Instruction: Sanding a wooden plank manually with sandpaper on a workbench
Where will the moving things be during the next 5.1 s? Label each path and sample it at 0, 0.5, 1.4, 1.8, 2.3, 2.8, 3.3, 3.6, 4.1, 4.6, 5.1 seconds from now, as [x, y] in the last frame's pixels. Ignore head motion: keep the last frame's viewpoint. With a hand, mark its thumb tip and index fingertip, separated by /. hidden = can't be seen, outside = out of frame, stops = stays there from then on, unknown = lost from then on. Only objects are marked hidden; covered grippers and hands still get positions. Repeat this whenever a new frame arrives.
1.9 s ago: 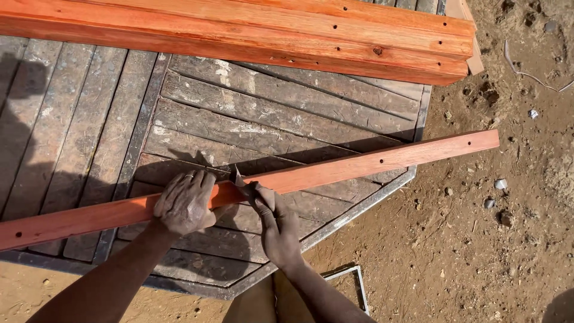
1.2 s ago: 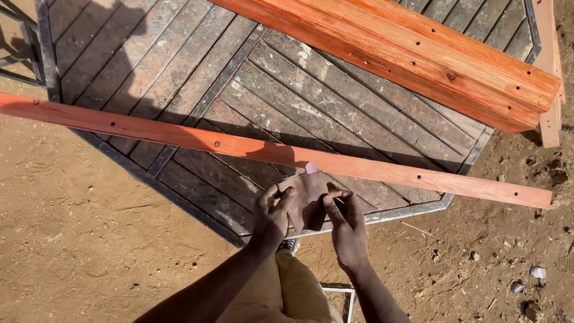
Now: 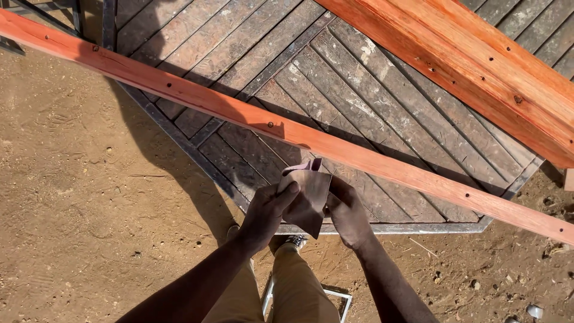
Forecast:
long narrow orange wooden plank: [314, 140] [312, 140] [311, 149] [308, 147] [314, 147] [315, 146] [324, 150] [326, 155] [332, 155] [329, 153] [319, 148]
folded sandpaper sheet: [306, 196] [253, 121] [288, 116] [250, 109] [321, 142] [347, 152] [323, 141] [130, 67] [136, 70] [153, 71] [198, 80]
left hand: [302, 187]/[297, 207] [242, 139]/[249, 144] [286, 133]/[288, 111] [250, 122]/[257, 109] [323, 137]/[327, 123] [326, 165]/[343, 147] [304, 154]/[316, 138] [144, 86]/[141, 68] [151, 92]/[144, 74] [165, 96]/[163, 74] [211, 104]/[205, 84]
right hand: [326, 195]/[324, 181] [365, 153]/[373, 150] [387, 143]/[394, 154] [387, 154]/[393, 156] [382, 144]/[390, 154] [377, 139]/[384, 150] [384, 141]/[396, 163] [388, 150]/[409, 173] [388, 145]/[402, 165] [385, 145]/[400, 167] [395, 142]/[400, 156]

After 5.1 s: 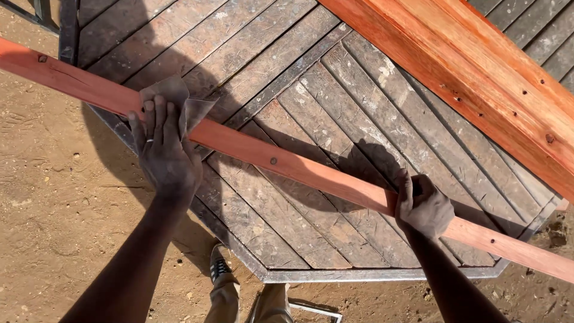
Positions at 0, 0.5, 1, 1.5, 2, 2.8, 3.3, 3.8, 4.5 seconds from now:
long narrow orange wooden plank: [320, 177] [317, 177] [326, 173] [334, 191] [321, 182] [290, 166] [273, 147] [175, 106] outside
folded sandpaper sheet: [177, 105] [275, 137] [387, 216] [356, 280] [432, 218] [168, 122] [20, 55] outside outside
left hand: [193, 137]/[186, 109] [277, 161]/[285, 137] [395, 233]/[373, 243] [339, 262]/[331, 258] [128, 82]/[108, 100] [56, 50]/[45, 33] outside outside outside
right hand: [412, 179]/[415, 193] [431, 169]/[415, 181] [457, 175]/[431, 175] [377, 288]/[375, 281] [405, 220]/[422, 208] [164, 148]/[169, 118] [21, 87]/[25, 54] outside outside

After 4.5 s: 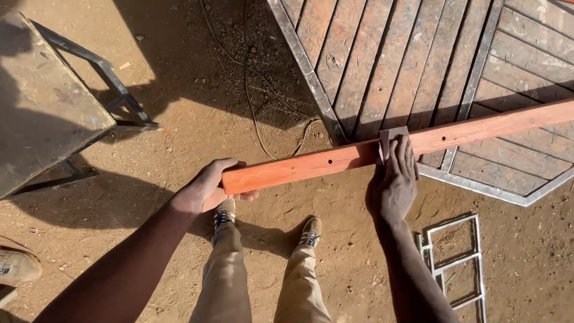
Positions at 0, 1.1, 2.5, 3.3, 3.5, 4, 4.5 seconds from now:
long narrow orange wooden plank: [563, 112] [537, 93] [514, 79] [474, 112] [470, 114] [479, 112] [503, 111]
folded sandpaper sheet: [392, 144] [257, 176] [360, 138] [364, 158] [263, 176] [301, 168] [340, 165]
left hand: [243, 163]/[250, 175] [247, 153]/[238, 166] [251, 166]/[255, 173] [255, 159]/[248, 175] [258, 158]/[253, 172] [254, 158]/[245, 172] [247, 163]/[245, 173]
right hand: [368, 161]/[379, 147] [261, 204]/[261, 174] [342, 170]/[345, 163] [331, 175]/[323, 174] [241, 195]/[256, 172] [287, 185]/[292, 170] [325, 179]/[331, 162]

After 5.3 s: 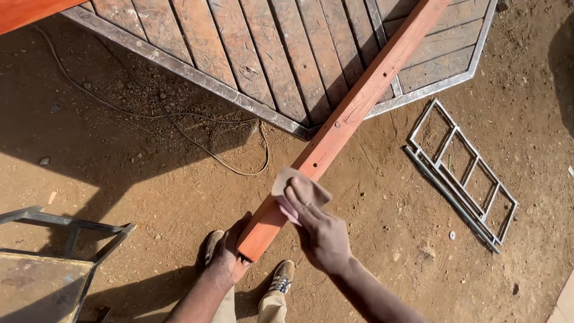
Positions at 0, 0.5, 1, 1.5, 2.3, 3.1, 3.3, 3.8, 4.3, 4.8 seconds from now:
long narrow orange wooden plank: [433, 5] outside outside outside outside outside outside outside outside outside
folded sandpaper sheet: [296, 191] [393, 82] [402, 110] [380, 91] [378, 92] [404, 63] [394, 75] [389, 80] [414, 51] [435, 22]
left hand: [252, 215]/[253, 230] [257, 199]/[252, 199] [367, 77]/[349, 89] [371, 68]/[354, 85] [364, 71]/[352, 84] [365, 71]/[353, 83] [369, 67]/[354, 81] [367, 68]/[355, 82] [369, 71]/[356, 88] [365, 73]/[353, 89]
right hand: [318, 193]/[320, 174] [389, 102]/[384, 98] [404, 114]/[408, 114] [378, 83]/[377, 96] [374, 91]/[371, 100] [398, 63]/[396, 68] [386, 73]/[385, 77] [381, 79]/[381, 79] [407, 49]/[405, 52] [431, 13]/[423, 28]

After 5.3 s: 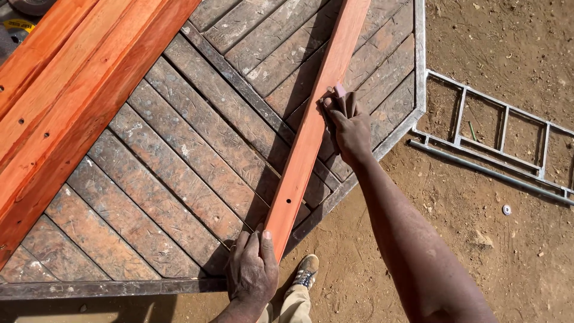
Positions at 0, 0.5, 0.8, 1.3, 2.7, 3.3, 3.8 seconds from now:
long narrow orange wooden plank: [342, 48] [344, 45] [343, 53] [344, 62] [341, 66] [337, 71] [340, 59]
folded sandpaper sheet: [336, 100] [323, 142] [342, 97] [330, 138] [306, 179] [315, 154] [330, 122]
left hand: [266, 234]/[265, 233] [267, 234]/[267, 238] [268, 234]/[268, 239] [268, 236]/[268, 247] [267, 236]/[266, 248] [265, 238]/[262, 240] [270, 247]/[262, 245]
right hand: [327, 105]/[329, 99] [315, 146]/[315, 147] [329, 101]/[333, 91] [319, 141]/[323, 158] [297, 182]/[298, 195] [291, 154]/[301, 167] [308, 124]/[333, 121]

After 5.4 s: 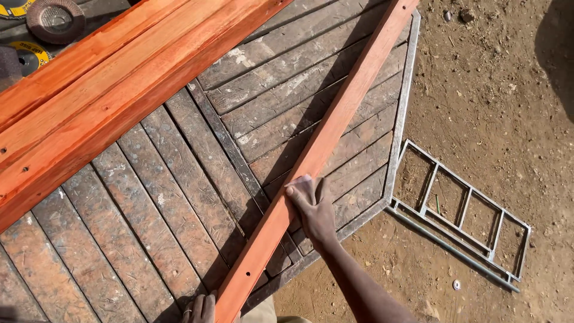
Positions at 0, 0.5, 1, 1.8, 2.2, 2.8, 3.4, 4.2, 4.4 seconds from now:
long narrow orange wooden plank: [324, 142] [324, 143] [325, 145] [322, 147] [319, 148] [318, 155] [315, 158] [317, 150] [308, 159]
folded sandpaper sheet: [305, 188] [320, 175] [332, 153] [404, 27] [398, 21] [407, 17] [372, 77] outside [403, 17]
right hand: [291, 189]/[327, 177] [300, 172]/[316, 180] [312, 153]/[329, 160] [387, 29]/[407, 46] [377, 29]/[395, 43] [397, 13]/[416, 29] [365, 77]/[377, 82] outside [397, 18]/[407, 32]

